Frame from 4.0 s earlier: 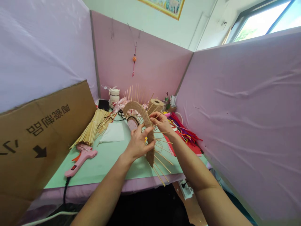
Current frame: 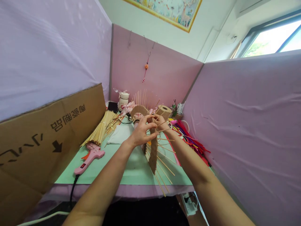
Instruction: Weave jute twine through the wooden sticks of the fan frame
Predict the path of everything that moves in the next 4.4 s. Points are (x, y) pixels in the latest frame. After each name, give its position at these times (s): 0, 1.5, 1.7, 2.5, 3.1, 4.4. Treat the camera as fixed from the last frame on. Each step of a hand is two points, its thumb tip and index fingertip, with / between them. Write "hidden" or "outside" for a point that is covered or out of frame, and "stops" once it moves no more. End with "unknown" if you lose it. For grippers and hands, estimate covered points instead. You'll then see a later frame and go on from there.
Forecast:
strand of jute twine: (162, 141) (224, 126) (188, 136) (171, 127) (156, 119) (158, 101)
left hand: (157, 134)/(157, 128) (155, 131)/(153, 128) (155, 131)/(154, 127) (156, 132)/(156, 127) (149, 114)/(149, 108) (149, 121)/(155, 116)
right hand: (151, 119)/(151, 121) (238, 94)/(234, 95) (197, 117)/(199, 115) (151, 116)/(150, 115) (151, 115)/(150, 116) (160, 91)/(159, 93)

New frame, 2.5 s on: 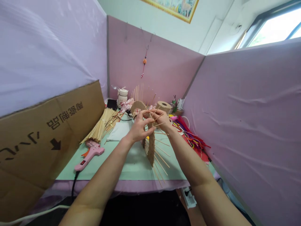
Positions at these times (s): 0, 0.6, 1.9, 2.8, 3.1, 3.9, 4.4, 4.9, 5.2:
strand of jute twine: (169, 123) (154, 115) (156, 96) (161, 137) hidden hidden hidden (169, 139) (169, 139)
left hand: (154, 128)/(154, 123) (147, 110)/(147, 104) (147, 117)/(153, 112) (146, 118)/(151, 113) (146, 118)/(153, 112) (148, 117)/(151, 109) (141, 113)/(144, 106) (141, 113)/(143, 105) (140, 113)/(146, 106)
right hand: (149, 112)/(148, 111) (149, 111)/(149, 112) (157, 86)/(156, 88) (142, 106)/(141, 105) (146, 111)/(147, 106) (150, 105)/(148, 106) (145, 108)/(146, 109) (145, 107)/(147, 108) (144, 106)/(147, 108)

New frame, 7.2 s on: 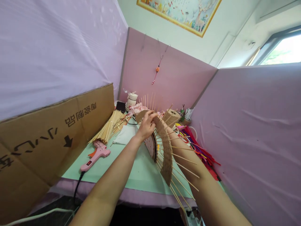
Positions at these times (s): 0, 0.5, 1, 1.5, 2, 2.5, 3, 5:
woven fan frame with wooden sticks: (161, 132) (160, 131) (164, 138) (165, 139) (165, 139) (165, 139) (166, 139) (165, 142)
left hand: (153, 122)/(157, 115) (151, 122)/(154, 111) (157, 126)/(159, 118) (157, 127)/(161, 119) (158, 127)/(161, 119) (159, 127)/(161, 118) (159, 127)/(162, 118) (159, 130)/(162, 122)

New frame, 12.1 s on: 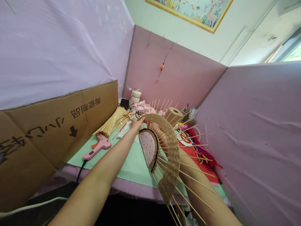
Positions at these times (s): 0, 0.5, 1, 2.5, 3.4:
woven fan frame with wooden sticks: hidden (167, 136) (171, 143) (176, 143) (178, 145)

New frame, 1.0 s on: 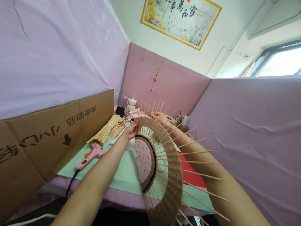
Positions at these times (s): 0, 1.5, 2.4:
woven fan frame with wooden sticks: (166, 149) (169, 149) (171, 151)
left hand: (140, 120)/(141, 120) (149, 125)/(157, 119) (153, 126)/(160, 122)
right hand: (148, 112)/(148, 116) (153, 109)/(155, 115) (163, 102)/(164, 103)

